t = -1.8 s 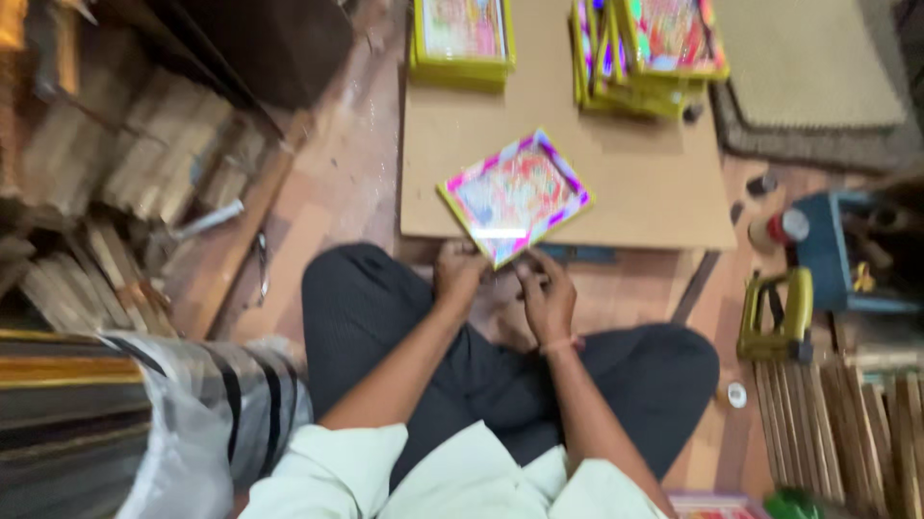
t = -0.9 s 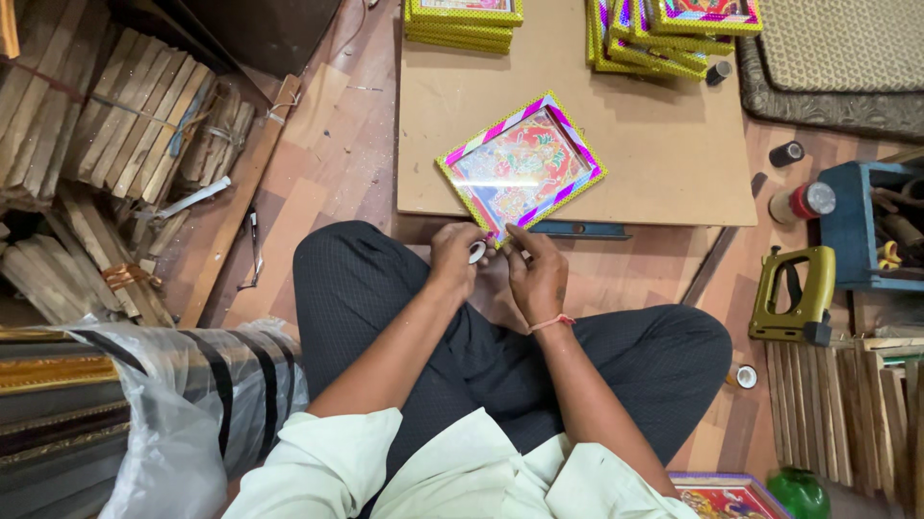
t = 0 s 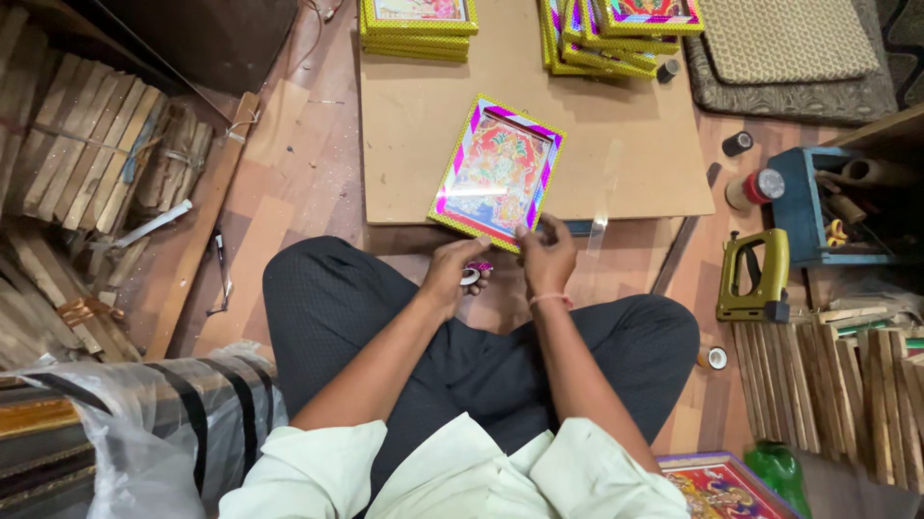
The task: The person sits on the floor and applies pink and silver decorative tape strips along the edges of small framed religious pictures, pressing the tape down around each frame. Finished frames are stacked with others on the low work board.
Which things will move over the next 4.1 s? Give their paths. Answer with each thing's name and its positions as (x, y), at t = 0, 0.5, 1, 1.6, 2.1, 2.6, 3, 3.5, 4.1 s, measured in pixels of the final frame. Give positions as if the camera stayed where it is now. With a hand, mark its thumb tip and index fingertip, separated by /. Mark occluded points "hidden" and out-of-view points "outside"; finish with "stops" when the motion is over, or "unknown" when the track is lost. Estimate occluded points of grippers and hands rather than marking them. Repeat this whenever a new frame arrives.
yellow-framed red deity picture with striped tape border: (498, 172) (492, 176) (472, 168) stops
small roll of pink and silver tape: (474, 274) hidden hidden (491, 268) (485, 265) hidden hidden hidden hidden
left hand: (483, 240)/(486, 250) (446, 229)/(433, 221) (473, 260)/(466, 239) (506, 280)/(483, 219) (503, 271)/(483, 261) (476, 244)/(454, 265) (472, 245)/(453, 248) stops
right hand: (520, 227)/(538, 212) (521, 238)/(532, 227) (546, 188)/(558, 175) (515, 262)/(505, 256) (509, 257)/(505, 257) (548, 204)/(549, 205) (546, 207)/(546, 207) (545, 207)/(545, 207) (543, 204)/(555, 195)

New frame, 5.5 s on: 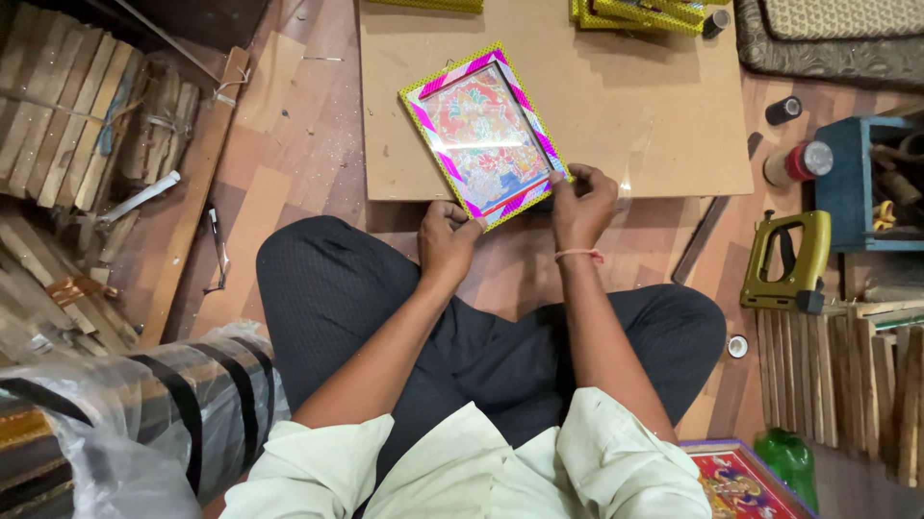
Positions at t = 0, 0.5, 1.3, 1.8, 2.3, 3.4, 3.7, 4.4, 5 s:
yellow-framed red deity picture with striped tape border: (484, 137) (486, 136) (487, 136) (487, 137) (486, 134) (487, 135) (485, 134) (525, 140) (548, 264)
small roll of pink and silver tape: hidden hidden hidden hidden hidden (457, 238) (459, 231) (466, 214) (461, 251)
narrow clear glass strip: (634, 159) (634, 159) hidden hidden hidden hidden (608, 140) hidden hidden
left hand: (483, 219)/(465, 217) (483, 215)/(469, 212) (479, 214)/(469, 206) (473, 215)/(469, 210) (472, 216)/(473, 211) (460, 211)/(462, 215) (485, 210)/(478, 219) (466, 176)/(465, 197) (494, 214)/(491, 232)
right hand: (555, 177)/(574, 169) (504, 206)/(544, 185) (511, 230)/(520, 199) (491, 231)/(494, 204) (490, 231)/(494, 204) (544, 205)/(554, 187) (617, 169)/(630, 157) (542, 196)/(540, 184) (581, 193)/(577, 196)

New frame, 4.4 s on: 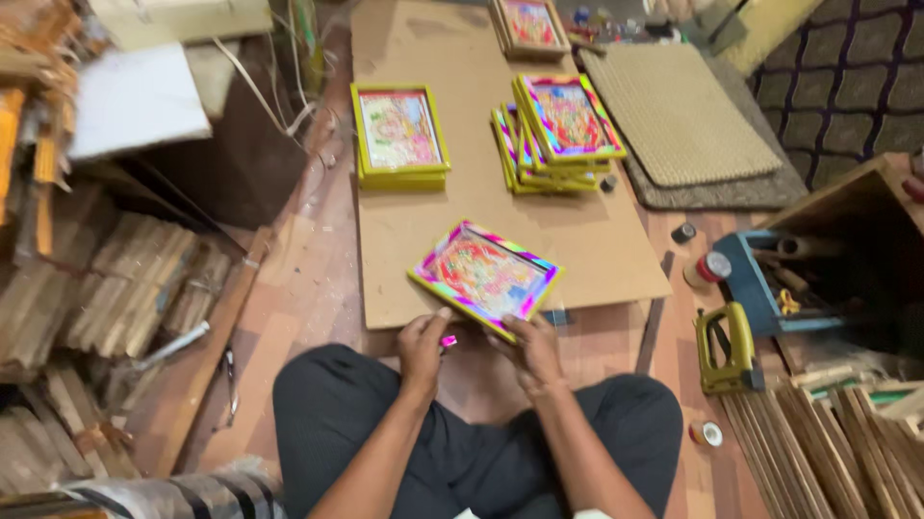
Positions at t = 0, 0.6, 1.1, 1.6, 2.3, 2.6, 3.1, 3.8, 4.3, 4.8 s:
yellow-framed red deity picture with striped tape border: (487, 277) (527, 379) (517, 361) (514, 316) (576, 108) (572, 132) stops
yellow-framed pale deity picture: (399, 128) (399, 128) (399, 128) (399, 128) (399, 128) (399, 128) (397, 131) (472, 279) (449, 280) (458, 274)
small roll of pink and silver tape: (448, 342) (447, 375) (439, 362) (435, 354) (449, 359) (459, 361) (458, 359) (448, 352) (433, 335) (434, 339)
left hand: (445, 310)/(446, 328) (471, 338)/(471, 355) (451, 314)/(444, 350) (432, 312)/(431, 334) (447, 320)/(466, 331) (458, 326)/(474, 335) (454, 325)/(463, 332) (436, 327)/(425, 318) (425, 309)/(405, 295) (430, 313)/(411, 299)
right hand: (508, 319)/(507, 310) (537, 312)/(535, 315) (555, 408)/(552, 367) (513, 370)/(521, 346) (606, 126)/(609, 121) (570, 172)/(572, 176) (442, 162)/(453, 178) (518, 334)/(512, 331) (547, 318)/(569, 298) (565, 285)/(564, 279)

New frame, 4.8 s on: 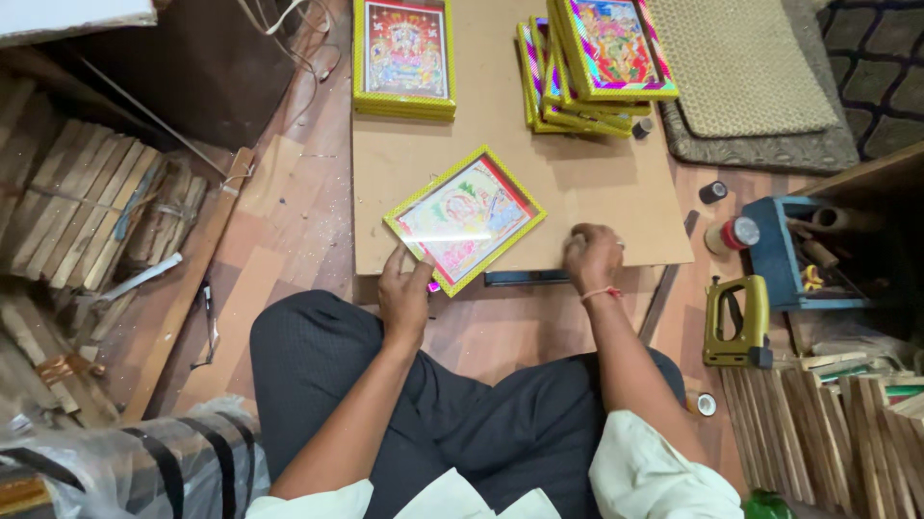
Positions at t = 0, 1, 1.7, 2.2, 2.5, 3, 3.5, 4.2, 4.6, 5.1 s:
yellow-framed pale deity picture: (463, 219) (484, 229) stops
small roll of pink and silver tape: (432, 285) (463, 297) (468, 305) (436, 301) (436, 302) (435, 303) (433, 303) hidden hidden hidden
narrow clear glass strip: (578, 234) (604, 234) stops
left hand: (429, 259)/(409, 239) (475, 309)/(444, 247) (486, 318)/(455, 256) (463, 297)/(442, 307) (460, 292)/(441, 308) (458, 297)/(439, 294) (458, 296)/(448, 296) (460, 297)/(446, 298) (459, 296)/(442, 295) (460, 288)/(437, 279)
right hand: (577, 237)/(578, 230) (504, 299)/(497, 286) (487, 299)/(485, 295) (554, 245)/(554, 245) (563, 238)/(562, 239) (563, 240)/(564, 240) (563, 240)/(575, 234) (560, 237)/(566, 232) (562, 235)/(566, 235) (470, 288)/(525, 268)

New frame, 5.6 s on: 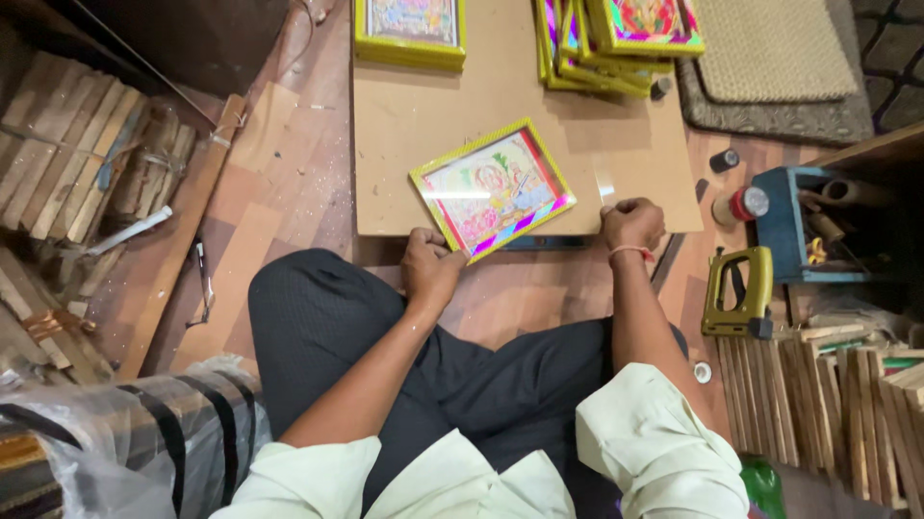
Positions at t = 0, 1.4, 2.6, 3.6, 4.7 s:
yellow-framed pale deity picture: (492, 190) (493, 190) (467, 182) stops
small roll of pink and silver tape: hidden (434, 242) (474, 273) (440, 266) hidden
narrow clear glass strip: (603, 185) (553, 241) (614, 203) stops
left hand: (466, 251)/(441, 242) (428, 204)/(425, 208) (482, 283)/(458, 224) (471, 261)/(452, 269) (470, 260)/(453, 262)
right hand: (608, 211)/(620, 210) (578, 233)/(587, 217) (515, 271)/(504, 262) (548, 220)/(547, 219) (543, 216)/(543, 219)

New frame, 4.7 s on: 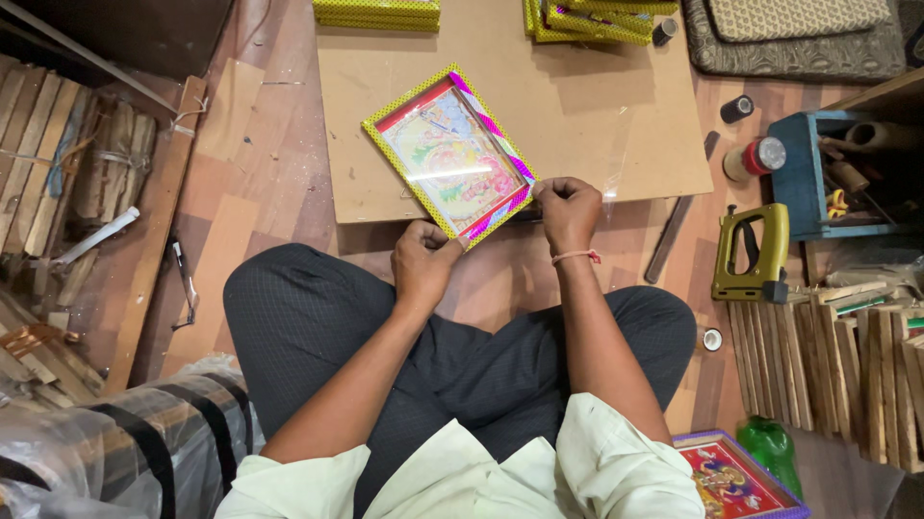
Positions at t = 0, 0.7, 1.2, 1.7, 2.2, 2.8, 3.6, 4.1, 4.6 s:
yellow-framed pale deity picture: (450, 156) (450, 156) (450, 156) (450, 156) (458, 154) (457, 156) (457, 155) (457, 156) (470, 158)
small roll of pink and silver tape: hidden hidden hidden hidden hidden hidden hidden (437, 253) (462, 264)
narrow clear glass strip: (616, 161) (616, 161) (616, 161) (616, 161) (616, 161) (595, 190) (564, 207) (544, 219) (609, 172)
left hand: (463, 238)/(445, 241) (462, 240)/(446, 243) (464, 241)/(448, 244) (463, 242)/(447, 243) (460, 234)/(445, 231) (459, 231)/(443, 228) (447, 233)/(444, 234) (441, 224)/(436, 234) (469, 234)/(462, 259)
right hand: (539, 185)/(540, 188) (538, 184)/(542, 178) (537, 183)/(540, 178) (536, 182)/(545, 179) (491, 219)/(537, 192) (593, 191)/(599, 180) (471, 243)/(469, 217) (556, 208)/(562, 191) (491, 235)/(509, 228)

